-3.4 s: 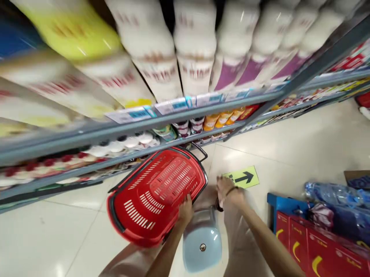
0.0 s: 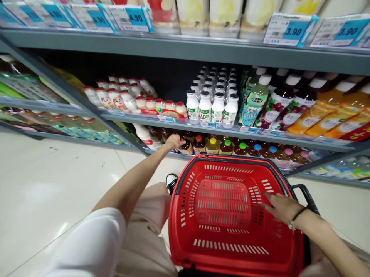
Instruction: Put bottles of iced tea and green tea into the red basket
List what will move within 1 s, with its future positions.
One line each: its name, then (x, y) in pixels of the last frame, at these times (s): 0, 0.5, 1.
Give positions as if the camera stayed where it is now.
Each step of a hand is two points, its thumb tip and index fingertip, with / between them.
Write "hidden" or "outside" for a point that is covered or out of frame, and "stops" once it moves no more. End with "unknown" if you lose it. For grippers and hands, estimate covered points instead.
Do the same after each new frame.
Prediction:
red shopping basket: (231, 212) (242, 227) (242, 227)
iced tea bottle with orange cap: hidden (156, 154) (243, 182)
left hand: (186, 141)/(179, 141) (155, 136)/(142, 136) (249, 138)/(226, 145)
right hand: (265, 202)/(265, 197) (255, 211)/(248, 203) (260, 178)/(232, 179)

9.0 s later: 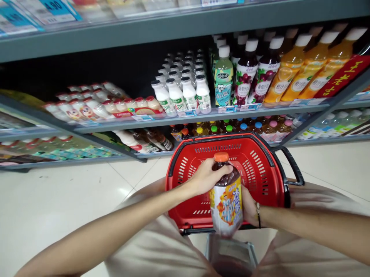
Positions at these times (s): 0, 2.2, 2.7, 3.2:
iced tea bottle with orange cap: (225, 197) (229, 180) (232, 181) (225, 179)
left hand: (233, 168)/(233, 170) (231, 192)/(231, 155) (235, 201)/(235, 160) (227, 175)/(221, 154)
right hand: (230, 178)/(215, 186) (242, 171)/(236, 181) (243, 168)/(234, 176) (236, 168)/(222, 177)

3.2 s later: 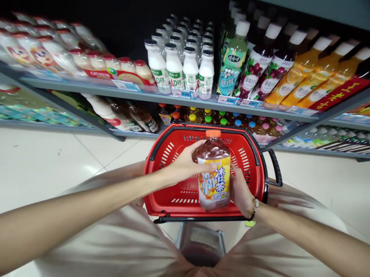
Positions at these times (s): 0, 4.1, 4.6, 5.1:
iced tea bottle with orange cap: (214, 172) (230, 158) stops
iced tea bottle with orange cap: hidden hidden (151, 121) (86, 148)
right hand: (228, 163)/(210, 169) (232, 208)/(229, 215) (219, 222)/(224, 211) unknown

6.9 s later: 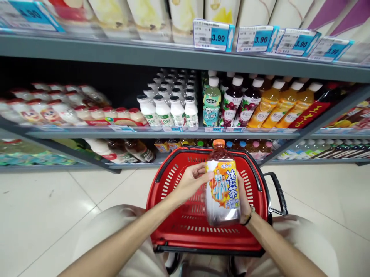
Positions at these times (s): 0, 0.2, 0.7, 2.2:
iced tea bottle with orange cap: (222, 185) (217, 180) (219, 182) (222, 194)
left hand: (216, 174)/(216, 168) (217, 181)/(213, 168) (218, 197)/(214, 169) (218, 196)/(215, 169)
right hand: (233, 170)/(214, 174) (221, 178)/(215, 178) (219, 193)/(218, 181) (237, 177)/(216, 182)

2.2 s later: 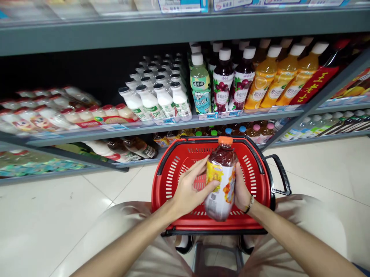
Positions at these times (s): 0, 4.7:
iced tea bottle with orange cap: (220, 180) (221, 169)
left hand: (216, 183)/(211, 156) (151, 144)/(145, 143)
right hand: (235, 162)/(215, 169) (218, 250)/(210, 222)

